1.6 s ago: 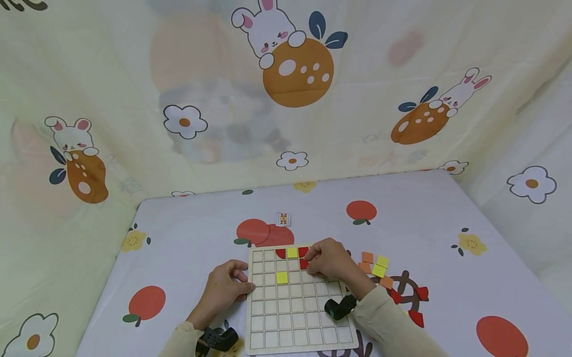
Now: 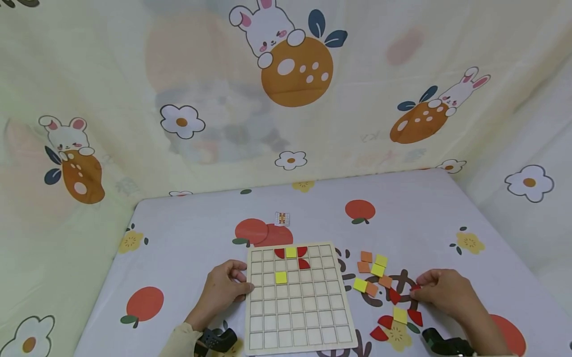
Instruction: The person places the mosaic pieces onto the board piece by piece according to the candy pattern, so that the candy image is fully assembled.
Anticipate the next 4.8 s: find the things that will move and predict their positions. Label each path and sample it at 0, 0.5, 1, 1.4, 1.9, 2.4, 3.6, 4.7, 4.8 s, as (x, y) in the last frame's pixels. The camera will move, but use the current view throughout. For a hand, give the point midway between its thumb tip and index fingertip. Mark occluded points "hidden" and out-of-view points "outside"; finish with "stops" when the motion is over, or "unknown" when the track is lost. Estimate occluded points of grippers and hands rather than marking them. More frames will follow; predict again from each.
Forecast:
red quarter-circle mosaic piece: (416, 292) (404, 281) (361, 267) (329, 264) (302, 258) (289, 262) (283, 265) stops
right hand: (416, 286) (404, 275) (368, 264) (339, 257) (312, 251) (300, 253) (293, 256) (328, 240) (341, 240)

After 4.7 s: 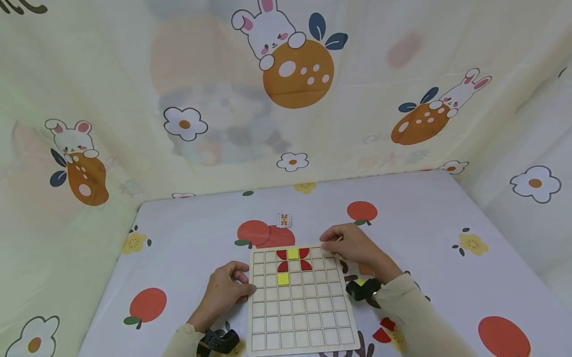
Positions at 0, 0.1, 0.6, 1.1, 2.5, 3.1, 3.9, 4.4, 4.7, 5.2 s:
orange square mosaic piece: hidden hidden (368, 257) (361, 257) (315, 254) (298, 262) stops
right hand: (329, 241) (343, 241) (374, 256) (368, 254) (324, 255) (306, 262) (304, 264) (304, 264) (304, 264) (311, 255)

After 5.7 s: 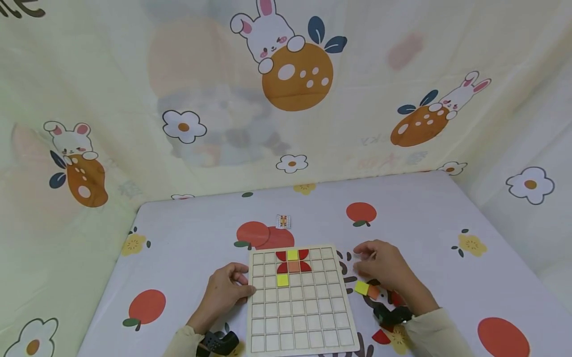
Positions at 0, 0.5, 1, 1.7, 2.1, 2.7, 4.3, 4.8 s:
orange square mosaic piece: (363, 270) (362, 270) (347, 267) (346, 267) (335, 267) (305, 275) (295, 278) (295, 278)
right hand: (360, 257) (367, 269) (353, 263) (353, 265) (342, 266) (316, 274) (307, 277) (306, 277)

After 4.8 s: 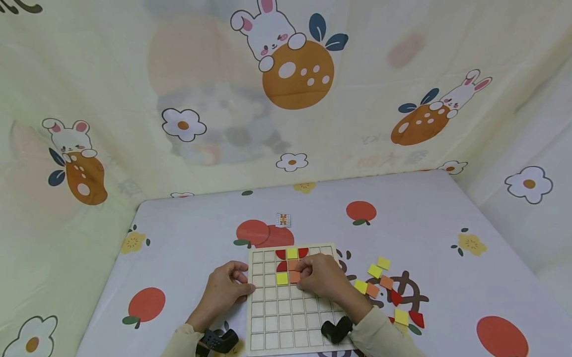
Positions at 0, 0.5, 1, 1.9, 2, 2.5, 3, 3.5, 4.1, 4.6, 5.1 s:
yellow square mosaic piece: (375, 271) (375, 271) (375, 271) (374, 270) (372, 269) (358, 264) (352, 263) (349, 264) (344, 261) (345, 259) (320, 268)
right hand: (305, 276) (305, 276) (314, 268) (378, 268) (376, 268) (363, 261) (358, 262) (357, 261) (351, 256) (350, 258) (329, 268)

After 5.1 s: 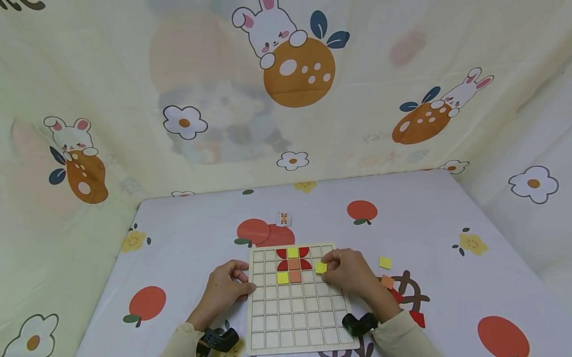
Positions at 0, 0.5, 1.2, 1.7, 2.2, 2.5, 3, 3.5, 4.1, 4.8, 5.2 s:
yellow square mosaic piece: (321, 268) (311, 273) stops
yellow square mosaic piece: (385, 263) (385, 263) (385, 263) (385, 263) (385, 263) (385, 263) (385, 262) (384, 262) (380, 261) (361, 257) (356, 260)
right hand: (330, 267) (321, 271) (319, 273) (318, 273) (318, 273) (319, 271) (357, 253) (392, 256) (386, 260) (366, 254) (363, 260)

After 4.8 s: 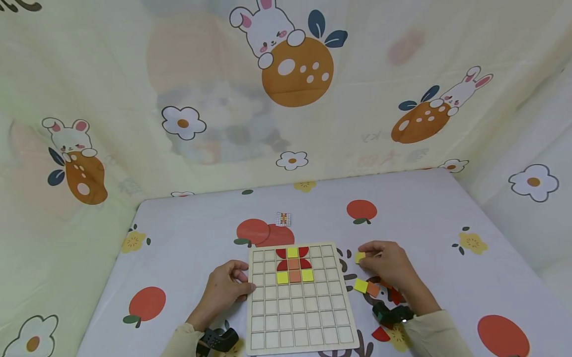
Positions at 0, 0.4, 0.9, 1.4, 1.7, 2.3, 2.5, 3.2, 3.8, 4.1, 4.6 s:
yellow square mosaic piece: (360, 257) (356, 260) (336, 268) (303, 285) (293, 289) (286, 289) stops
right hand: (366, 254) (363, 259) (342, 267) (311, 284) (303, 289) (296, 289) (296, 289) (294, 287) (293, 288) (297, 285) (358, 272)

